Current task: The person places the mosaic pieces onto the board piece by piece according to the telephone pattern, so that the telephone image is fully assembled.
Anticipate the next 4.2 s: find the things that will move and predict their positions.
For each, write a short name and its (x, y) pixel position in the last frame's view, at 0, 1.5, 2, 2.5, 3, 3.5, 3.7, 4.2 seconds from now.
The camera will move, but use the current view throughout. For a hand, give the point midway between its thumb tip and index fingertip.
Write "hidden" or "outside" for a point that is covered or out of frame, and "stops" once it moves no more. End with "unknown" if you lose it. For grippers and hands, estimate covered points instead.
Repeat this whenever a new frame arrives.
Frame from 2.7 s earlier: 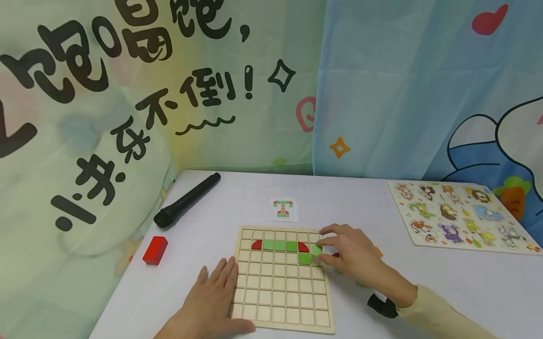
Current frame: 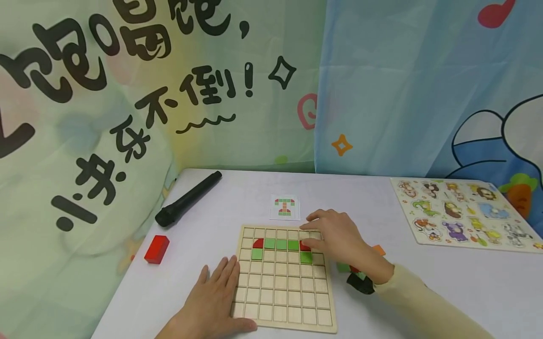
orange square tile: (379, 250) (376, 249) (380, 249) (383, 249) (377, 245) (325, 249) (304, 251) (280, 254)
right hand: (308, 235) (379, 248) (384, 248) (386, 250) (379, 246) (329, 247) (311, 250) (290, 256)

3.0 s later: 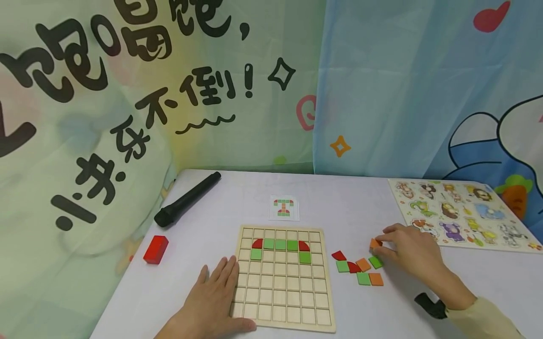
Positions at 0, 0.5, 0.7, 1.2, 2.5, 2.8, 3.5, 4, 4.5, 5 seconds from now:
orange square tile: (375, 245) (324, 249) (303, 251) (279, 254) stops
right hand: (377, 246) (328, 248) (310, 250) (289, 256) (287, 255) (292, 251) (343, 241) (367, 262) stops

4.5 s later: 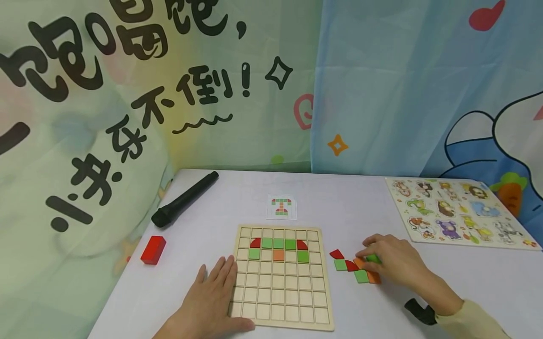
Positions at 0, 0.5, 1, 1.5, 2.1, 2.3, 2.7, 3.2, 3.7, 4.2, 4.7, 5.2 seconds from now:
orange square tile: (360, 263) (359, 261) (357, 256) (311, 255) (277, 265) stops
right hand: (363, 261) (363, 259) (361, 257) (317, 254) (287, 265) (287, 268) (287, 268) (291, 261) (322, 248) (361, 263) (376, 278) (374, 277)

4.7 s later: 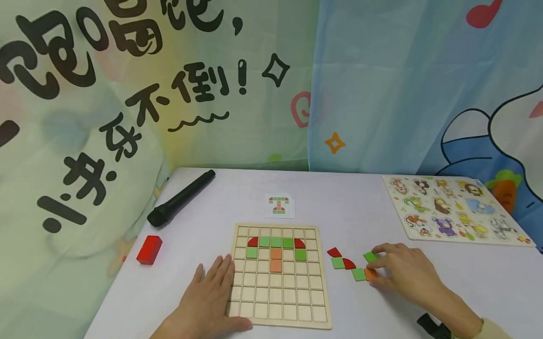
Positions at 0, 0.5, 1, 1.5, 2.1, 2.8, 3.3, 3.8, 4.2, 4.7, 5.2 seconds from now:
orange square tile: (371, 274) (369, 273) (368, 264) (331, 255) (281, 268) (274, 278) stops
right hand: (373, 276) (372, 275) (368, 264) (332, 254) (288, 268) (282, 279) (282, 280) (293, 265) (329, 249) (337, 250) (337, 252)

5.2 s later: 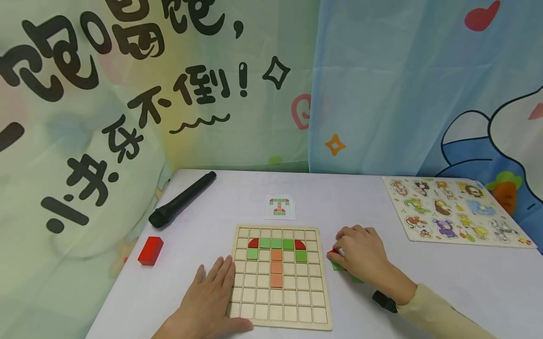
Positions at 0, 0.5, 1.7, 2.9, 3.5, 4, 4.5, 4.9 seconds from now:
red quarter-circle tile: (335, 250) (336, 249) (284, 272) (291, 279) stops
right hand: (337, 254) (338, 249) (288, 270) (297, 271) (297, 276) (295, 278) stops

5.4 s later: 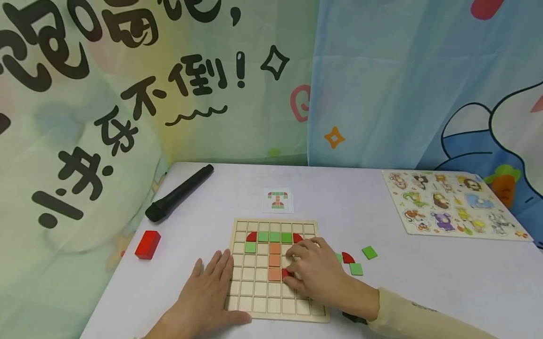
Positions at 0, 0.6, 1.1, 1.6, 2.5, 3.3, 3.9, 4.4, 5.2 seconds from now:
red quarter-circle tile: (348, 258) (347, 257) (347, 256) (347, 256) (327, 248) (269, 272) (268, 272) (267, 273) (263, 275)
right hand: (293, 272) (316, 251) (345, 253) (350, 256) (329, 249) (276, 271) (275, 270) (277, 272) (271, 272)

